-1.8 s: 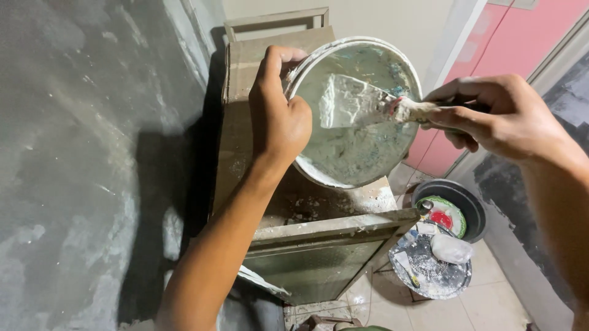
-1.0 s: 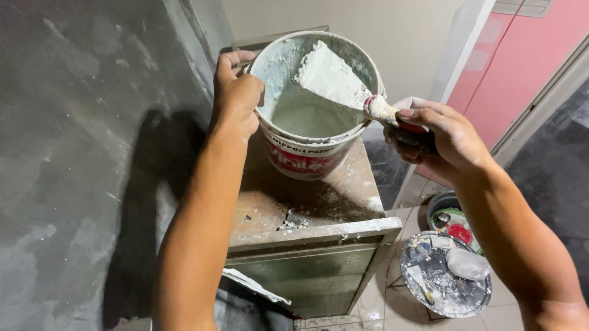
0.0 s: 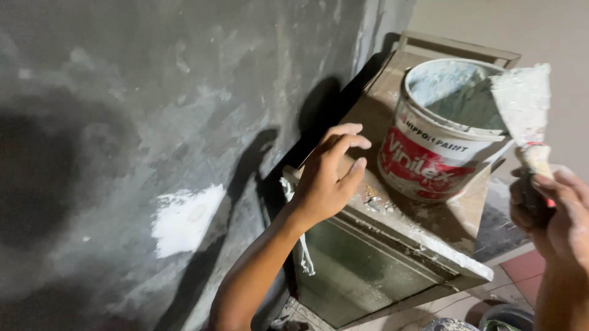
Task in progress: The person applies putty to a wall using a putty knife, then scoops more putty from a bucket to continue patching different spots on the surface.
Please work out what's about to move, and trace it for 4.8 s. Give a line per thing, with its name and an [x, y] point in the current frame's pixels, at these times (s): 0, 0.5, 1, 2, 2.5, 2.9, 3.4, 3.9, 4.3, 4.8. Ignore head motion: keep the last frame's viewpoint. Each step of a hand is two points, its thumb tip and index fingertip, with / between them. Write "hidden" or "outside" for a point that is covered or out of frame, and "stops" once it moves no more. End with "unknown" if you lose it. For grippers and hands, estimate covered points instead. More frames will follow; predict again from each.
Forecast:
putty knife with red and black handle: [531, 143] [535, 203] [259, 278] outside outside hidden hidden hidden hidden hidden
left hand: [360, 161]/[361, 143] [270, 240]/[272, 231] outside unknown
right hand: [538, 184]/[522, 186] [520, 249]/[506, 229] [285, 301]/[276, 289] outside outside outside unknown

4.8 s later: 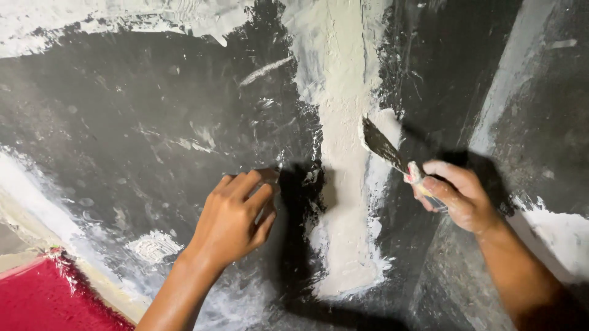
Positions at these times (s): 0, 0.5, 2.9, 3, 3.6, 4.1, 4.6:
putty knife with red and black handle: [405, 168] outside hidden outside outside [427, 47] outside
left hand: [268, 212]/[266, 199] [259, 160]/[258, 143] [247, 141]/[245, 133] [246, 140]/[244, 133] [245, 140]/[244, 133] [250, 141]/[246, 134] [245, 144]/[242, 136]
right hand: [428, 181]/[412, 180] [422, 11]/outside unknown

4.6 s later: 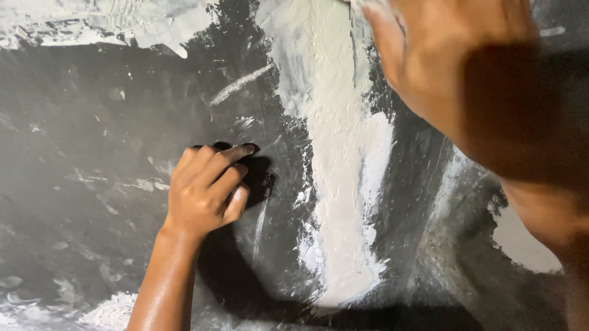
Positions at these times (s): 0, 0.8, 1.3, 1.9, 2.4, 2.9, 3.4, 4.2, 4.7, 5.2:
putty knife with red and black handle: [361, 4] [383, 85] [394, 125] [378, 63] [396, 120] [380, 64] [400, 67] [369, 89] [402, 145] [383, 75]
right hand: [398, 69]/[402, 28] [428, 34]/[434, 3] [406, 138]/[410, 120] [383, 96]/[396, 88] [418, 138]/[431, 117] [404, 78]/[405, 58] [426, 82]/[434, 61] [383, 113]/[399, 96] [422, 163]/[436, 148] [401, 94]/[412, 83]

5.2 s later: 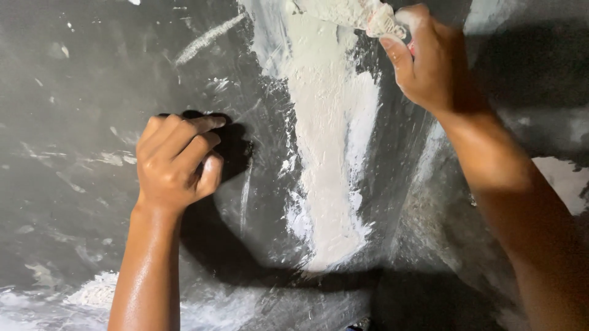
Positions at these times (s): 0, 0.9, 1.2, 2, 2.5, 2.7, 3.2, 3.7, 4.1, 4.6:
putty knife with red and black handle: [366, 16] [368, 26] [380, 121] [357, 80] [381, 54] [342, 64] [396, 113] [361, 120] [389, 54] [360, 80]
right hand: [386, 40]/[400, 25] [383, 65]/[392, 44] [396, 142]/[405, 116] [369, 104]/[380, 94] [393, 84]/[399, 83] [342, 95]/[359, 81] [403, 139]/[411, 136] [368, 143]/[382, 138] [398, 82]/[414, 82] [364, 109]/[384, 90]

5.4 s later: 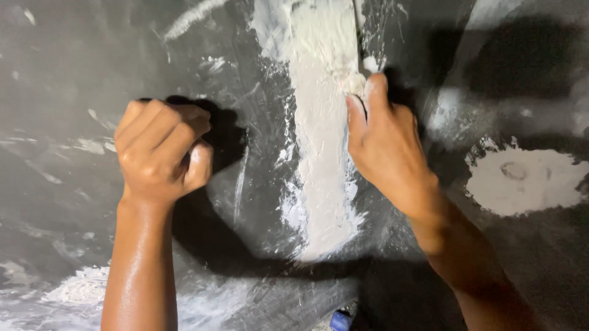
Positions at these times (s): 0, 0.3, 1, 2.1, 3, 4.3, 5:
putty knife with red and black handle: [348, 75] [381, 117] [367, 46] [421, 39] [393, 35] [379, 22] [407, 25]
right hand: [351, 100]/[369, 86] [397, 136]/[405, 140] [370, 74]/[388, 63] [432, 65]/[450, 75] [411, 47]/[424, 52] [381, 58]/[400, 50] [393, 76]/[429, 58]

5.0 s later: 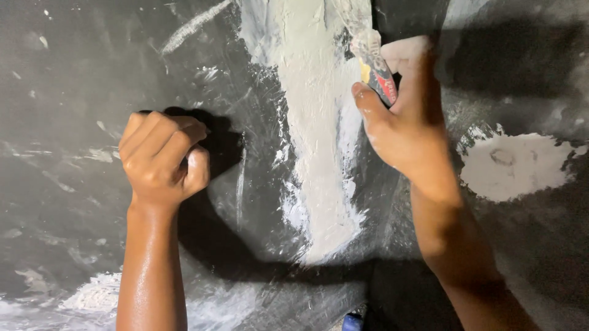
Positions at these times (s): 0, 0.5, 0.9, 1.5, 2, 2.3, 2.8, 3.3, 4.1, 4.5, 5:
putty knife with red and black handle: [364, 39] [300, 137] [334, 39] [350, 80] [374, 90] [322, 139] [354, 60] [387, 90] [379, 92] [353, 103] [390, 44]
right hand: [359, 83]/[387, 65] [299, 179]/[316, 162] [326, 87]/[342, 67] [351, 122]/[363, 105] [365, 132]/[374, 110] [334, 173]/[341, 148] [363, 92]/[375, 64] [393, 117]/[403, 96] [385, 121]/[398, 99] [367, 141]/[374, 117] [377, 64]/[400, 32]

